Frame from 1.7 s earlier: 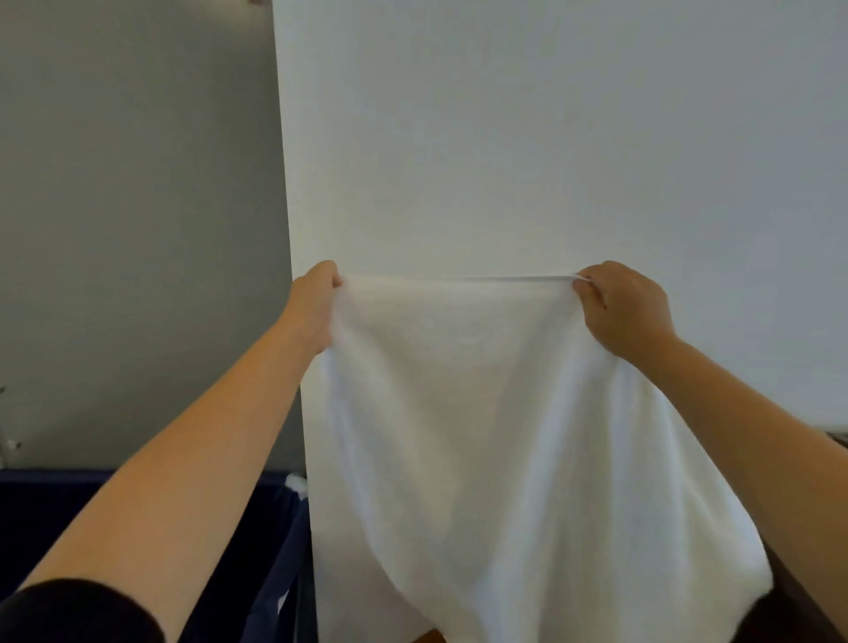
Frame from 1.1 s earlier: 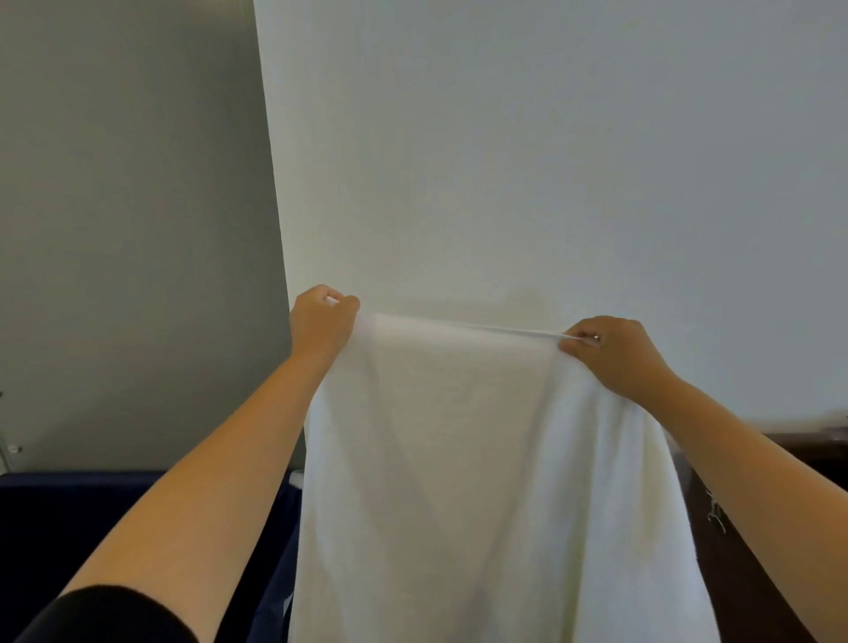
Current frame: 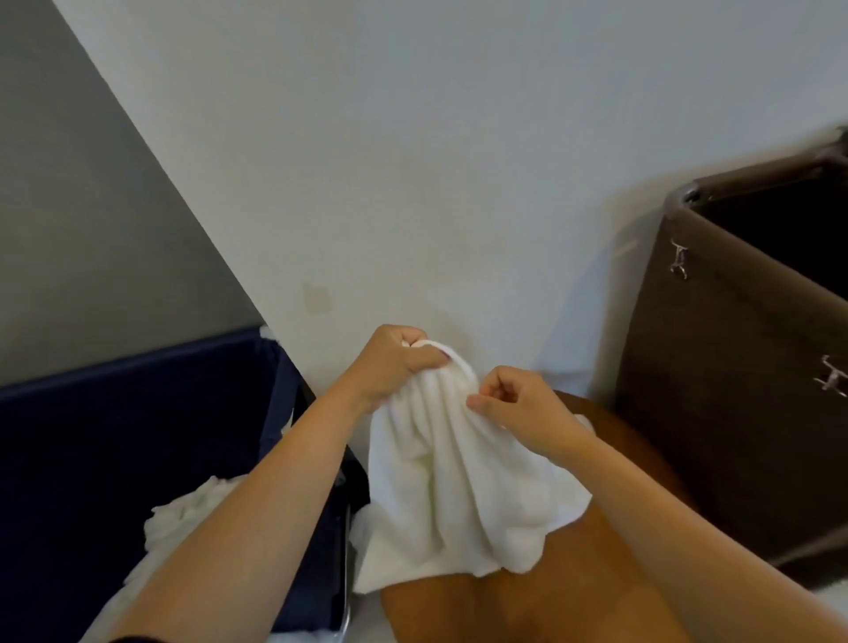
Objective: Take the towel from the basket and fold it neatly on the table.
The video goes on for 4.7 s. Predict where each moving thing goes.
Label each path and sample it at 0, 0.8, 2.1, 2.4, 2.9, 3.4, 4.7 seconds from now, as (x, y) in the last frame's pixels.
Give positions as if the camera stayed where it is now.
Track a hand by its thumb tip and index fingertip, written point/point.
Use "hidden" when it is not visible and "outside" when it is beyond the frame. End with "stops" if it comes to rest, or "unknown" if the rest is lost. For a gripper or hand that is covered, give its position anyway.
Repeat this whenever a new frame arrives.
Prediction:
white towel: (457, 477) (437, 501) (430, 493) (445, 492) (449, 489) (445, 492) (453, 483)
left hand: (449, 358)/(411, 360) (406, 432)/(389, 449) (377, 412)/(362, 430) (365, 419)/(359, 427) (345, 432)/(330, 450) (428, 431)/(420, 385) (398, 423)/(370, 429)
right hand: (464, 399)/(485, 404) (428, 439)/(431, 434) (457, 484)/(456, 471) (491, 444)/(483, 434) (481, 423)/(495, 423) (412, 412)/(416, 402) (506, 386)/(509, 370)

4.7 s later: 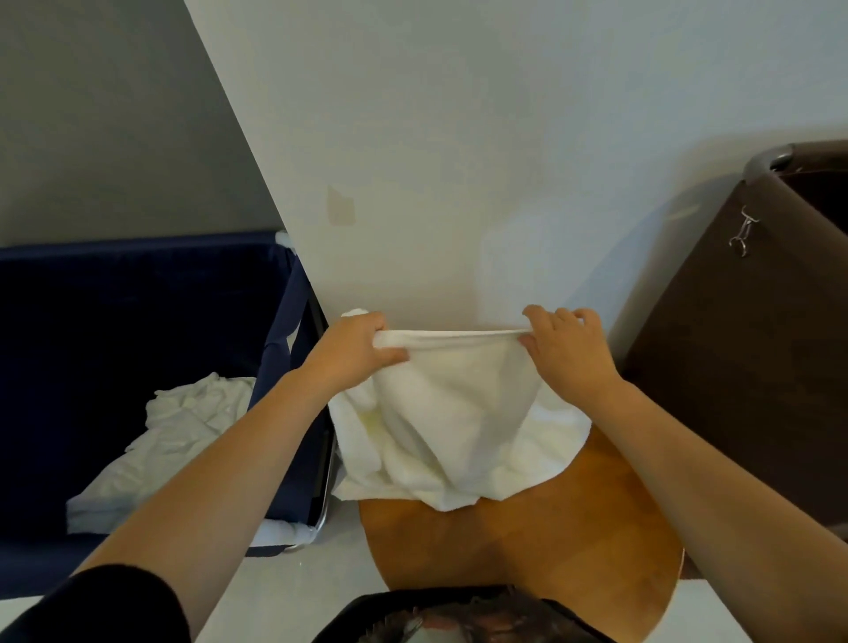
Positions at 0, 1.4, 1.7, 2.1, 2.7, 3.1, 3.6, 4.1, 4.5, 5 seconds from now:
white towel: (453, 414) (487, 231) (458, 356) (450, 450) (452, 444) (460, 444) (468, 449) (471, 416) (464, 302) (448, 198)
left hand: (409, 346)/(380, 347) outside (437, 179)/(408, 169) (458, 390)/(464, 388) (489, 423)/(495, 429) (451, 392)/(450, 390) (466, 372)/(454, 361) (430, 299)/(442, 296) (329, 99)/(343, 109) outside
right hand: (526, 330)/(532, 316) outside (525, 198)/(519, 188) (468, 401)/(455, 412) (505, 443)/(508, 453) (544, 479)/(544, 460) (554, 486)/(561, 470) (606, 403)/(610, 390) (657, 155)/(656, 151) outside

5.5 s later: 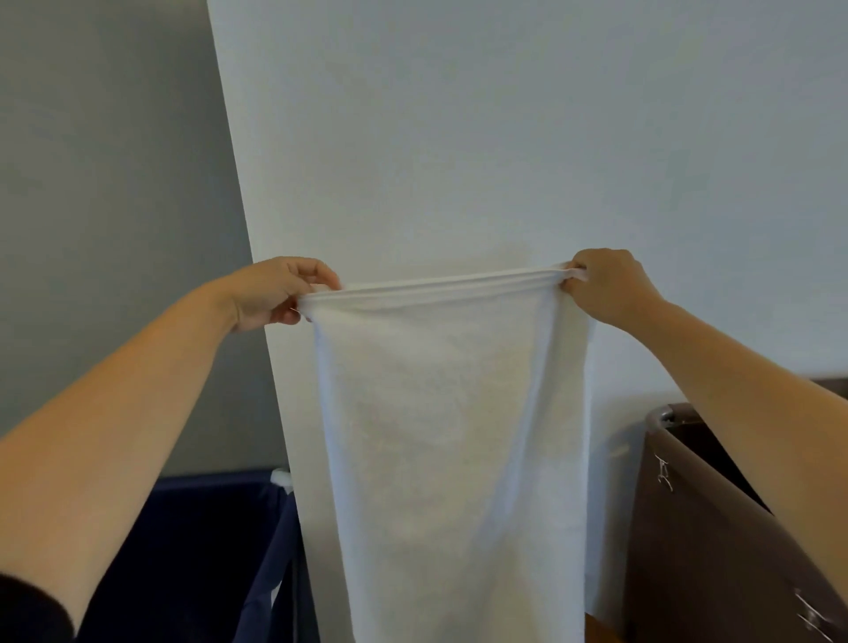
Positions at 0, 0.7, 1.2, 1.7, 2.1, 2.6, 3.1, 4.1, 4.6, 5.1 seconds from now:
white towel: (457, 477) (445, 465) (443, 420) outside outside outside outside outside outside outside
left hand: (309, 302)/(334, 300) (342, 327)/(299, 318) (347, 277)/(327, 294) (357, 563)/(320, 597) outside outside outside outside/(442, 637) (189, 618)/(181, 581) outside
right hand: (571, 273)/(577, 280) (562, 284)/(565, 287) (563, 265)/(567, 270) (683, 537)/(683, 546) outside outside outside outside/(499, 642) (208, 584)/(209, 566) outside

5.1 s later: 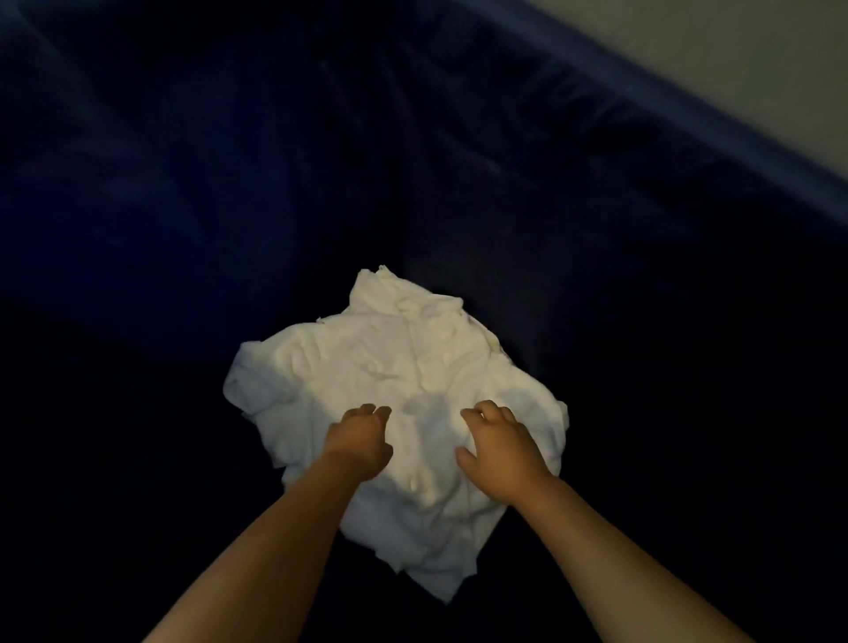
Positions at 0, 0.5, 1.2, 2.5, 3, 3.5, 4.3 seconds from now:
left hand: (387, 440)/(385, 401) (411, 384)/(388, 354) (414, 389)/(409, 388) unknown
right hand: (453, 436)/(458, 405) (416, 397)/(422, 377) (410, 420)/(423, 369) unknown

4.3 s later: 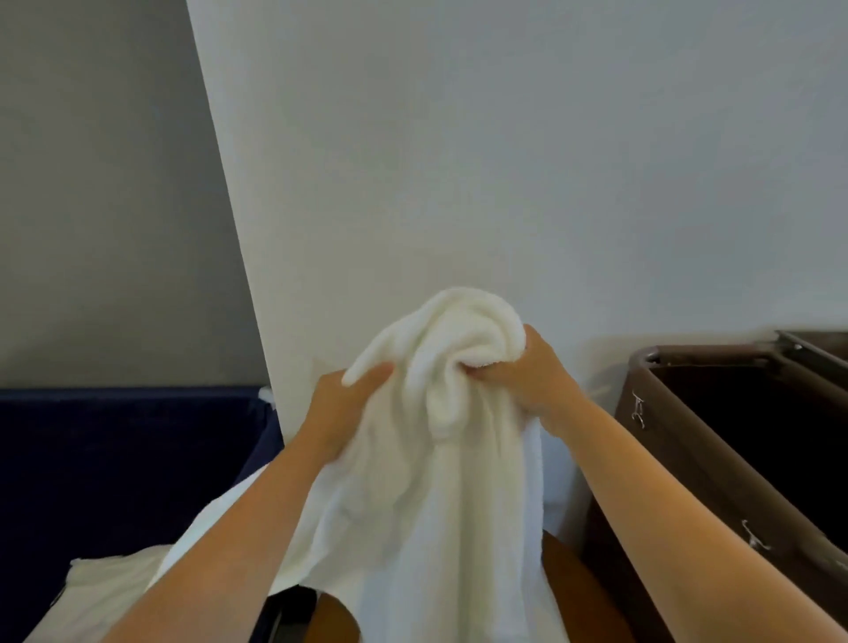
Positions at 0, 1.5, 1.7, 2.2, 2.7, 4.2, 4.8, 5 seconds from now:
white towel: (431, 484) (490, 542) (484, 553) (473, 585) (469, 595) (480, 577) (491, 586) (484, 590)
left hand: (398, 360)/(389, 382) (498, 460)/(481, 397) (443, 429)/(448, 427) (470, 429)/(464, 430) (486, 417)/(481, 422) (449, 379)/(432, 401) (427, 418)/(443, 426) (490, 451)/(481, 438)
right hand: (453, 364)/(465, 325) (526, 381)/(523, 384) (521, 401)/(523, 399) (501, 425)/(496, 435) (482, 424)/(483, 416) (485, 424)/(505, 375) (485, 397)/(513, 420) (482, 401)/(497, 425)

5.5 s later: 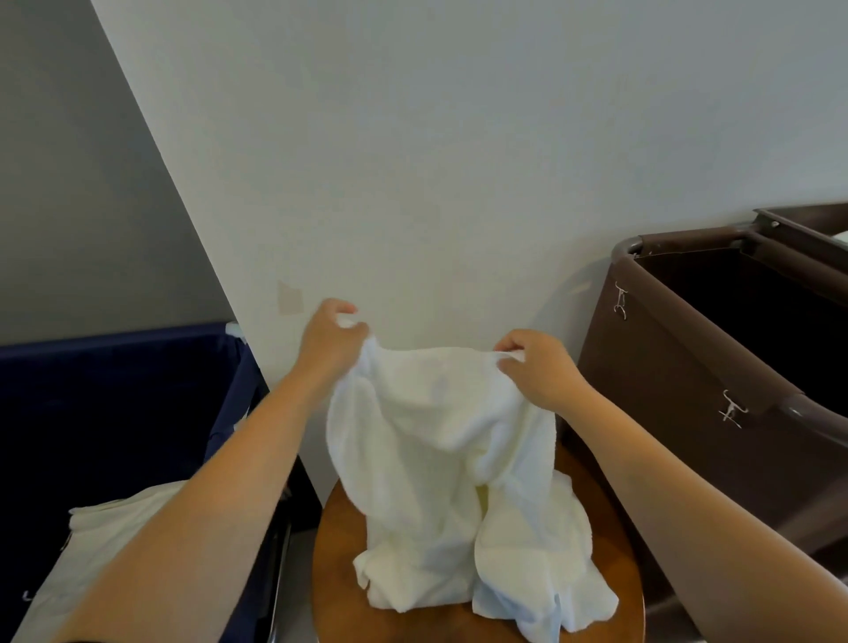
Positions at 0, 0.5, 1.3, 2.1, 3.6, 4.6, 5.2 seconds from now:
white towel: (466, 477) (483, 486) (464, 472) (462, 491) (415, 475) (420, 485) (424, 483)
left hand: (361, 324)/(362, 311) (438, 318)/(424, 334) (400, 293)/(383, 283) (455, 349)/(452, 366) (456, 490)/(469, 486) (462, 492)/(455, 478) (454, 459)/(450, 459)
right hand: (501, 355)/(493, 349) (511, 377)/(512, 390) (509, 358)/(507, 375) (466, 341)/(462, 352) (467, 459)/(471, 450) (498, 495)/(501, 501) (486, 485)/(485, 490)

